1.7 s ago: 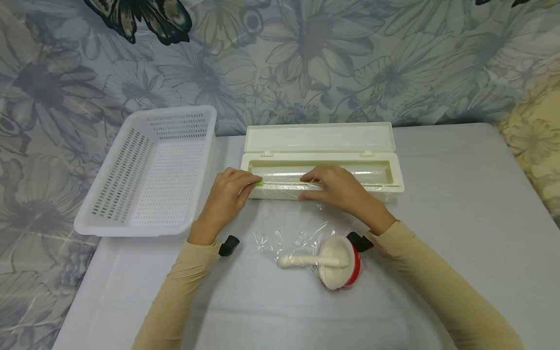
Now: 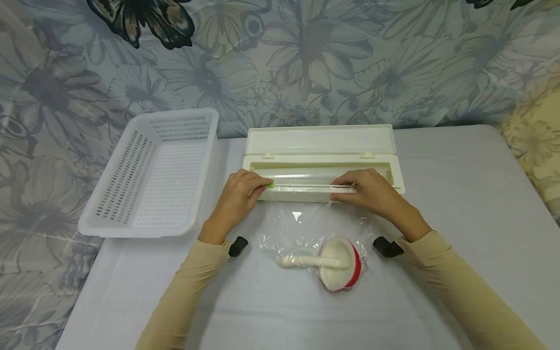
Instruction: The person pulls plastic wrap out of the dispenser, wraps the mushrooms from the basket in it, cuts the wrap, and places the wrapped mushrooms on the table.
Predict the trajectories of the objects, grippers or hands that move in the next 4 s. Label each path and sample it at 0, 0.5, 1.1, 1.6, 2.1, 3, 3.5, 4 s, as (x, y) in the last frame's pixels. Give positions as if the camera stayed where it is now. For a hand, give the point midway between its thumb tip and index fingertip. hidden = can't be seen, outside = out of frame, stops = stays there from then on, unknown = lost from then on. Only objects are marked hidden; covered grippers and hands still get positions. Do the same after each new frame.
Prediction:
green slide cutter: (270, 185) (277, 185) (284, 185) (302, 186) (312, 186) stops
sheet of clear plastic wrap: (312, 231) (314, 231) (317, 231) (323, 231) (327, 231) (328, 231) (330, 230) (333, 231)
left hand: (277, 185) (283, 186) (291, 186) (311, 186) (320, 186) stops
right hand: (341, 193) (340, 194) (340, 193) (341, 194) (340, 194) (351, 192) (367, 193) (396, 192)

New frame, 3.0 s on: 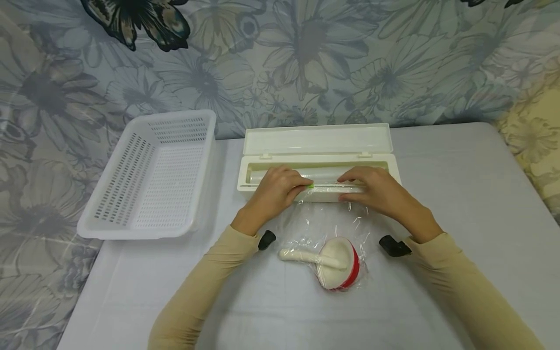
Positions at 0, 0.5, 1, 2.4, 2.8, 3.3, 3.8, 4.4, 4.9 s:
green slide cutter: (310, 186) (310, 185) (310, 185) (329, 186) (338, 185) (348, 184) (354, 185) stops
sheet of clear plastic wrap: (326, 230) (328, 230) (331, 230) (340, 230) (342, 229) (345, 229) stops
left hand: (318, 186) (317, 186) (318, 186) (335, 186) (347, 186) (356, 186) (363, 186) stops
right hand: (348, 192) (364, 192) (393, 191) (399, 190) stops

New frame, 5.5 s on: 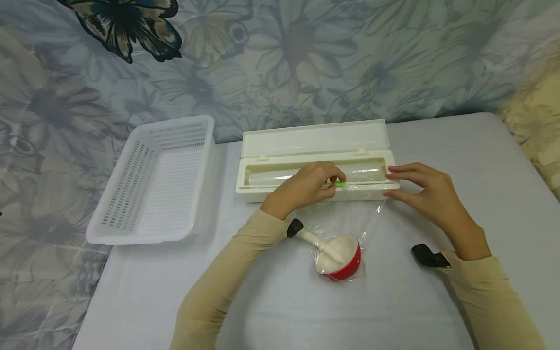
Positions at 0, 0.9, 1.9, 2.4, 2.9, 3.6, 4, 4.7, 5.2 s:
green slide cutter: (340, 184) hidden (343, 183) (356, 184) (384, 181) (389, 181) (392, 180) (382, 180) (381, 180)
sheet of clear plastic wrap: (345, 227) (345, 228) (346, 226) (349, 227) (358, 226) stops
left hand: (345, 184) (346, 197) (352, 184) (365, 185) (391, 184) (395, 182) (397, 181) (384, 181) (385, 181)

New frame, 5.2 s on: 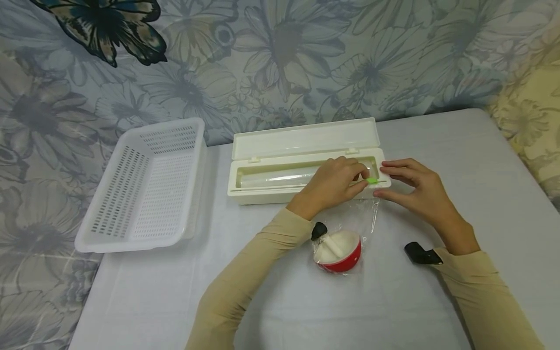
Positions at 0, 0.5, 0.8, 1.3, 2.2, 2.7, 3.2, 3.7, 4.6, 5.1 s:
green slide cutter: (372, 180) (380, 181) (384, 180) (379, 180) (350, 182) stops
sheet of clear plastic wrap: (352, 225) (354, 223) (355, 224) (354, 222) (349, 224) (351, 225) (346, 226) (338, 225) (330, 235) (329, 245)
left hand: (376, 181) (385, 181) (388, 181) (383, 181) (354, 183) (355, 204) (345, 202) (320, 189) (296, 226) (297, 254)
right hand: (389, 184) (388, 186) (388, 186) (389, 186) (389, 188) (391, 195) (390, 197) (386, 195) (386, 217) (388, 254)

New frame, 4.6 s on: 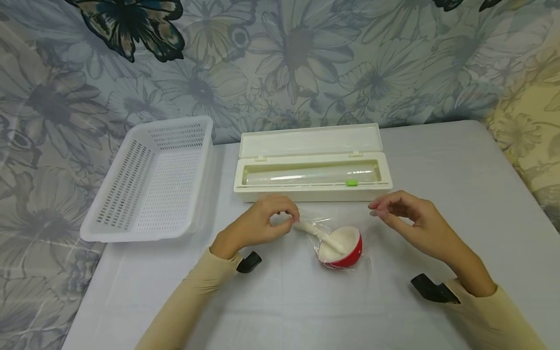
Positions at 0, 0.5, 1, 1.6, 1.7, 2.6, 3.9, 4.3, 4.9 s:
red and white toy mushroom: (337, 246) (337, 246) (335, 245) (334, 248) (333, 246) (328, 239) (315, 230) stops
sheet of clear plastic wrap: (335, 231) (333, 242) (327, 244) (331, 248) (332, 247) (329, 239) (318, 230) stops
left hand: (302, 222) (301, 250) (306, 232) (312, 250) (317, 251) (314, 238) (301, 229) (293, 221) (313, 241)
right hand: (389, 215) (390, 251) (377, 257) (367, 259) (366, 256) (351, 232) (342, 227) (343, 226) (345, 231)

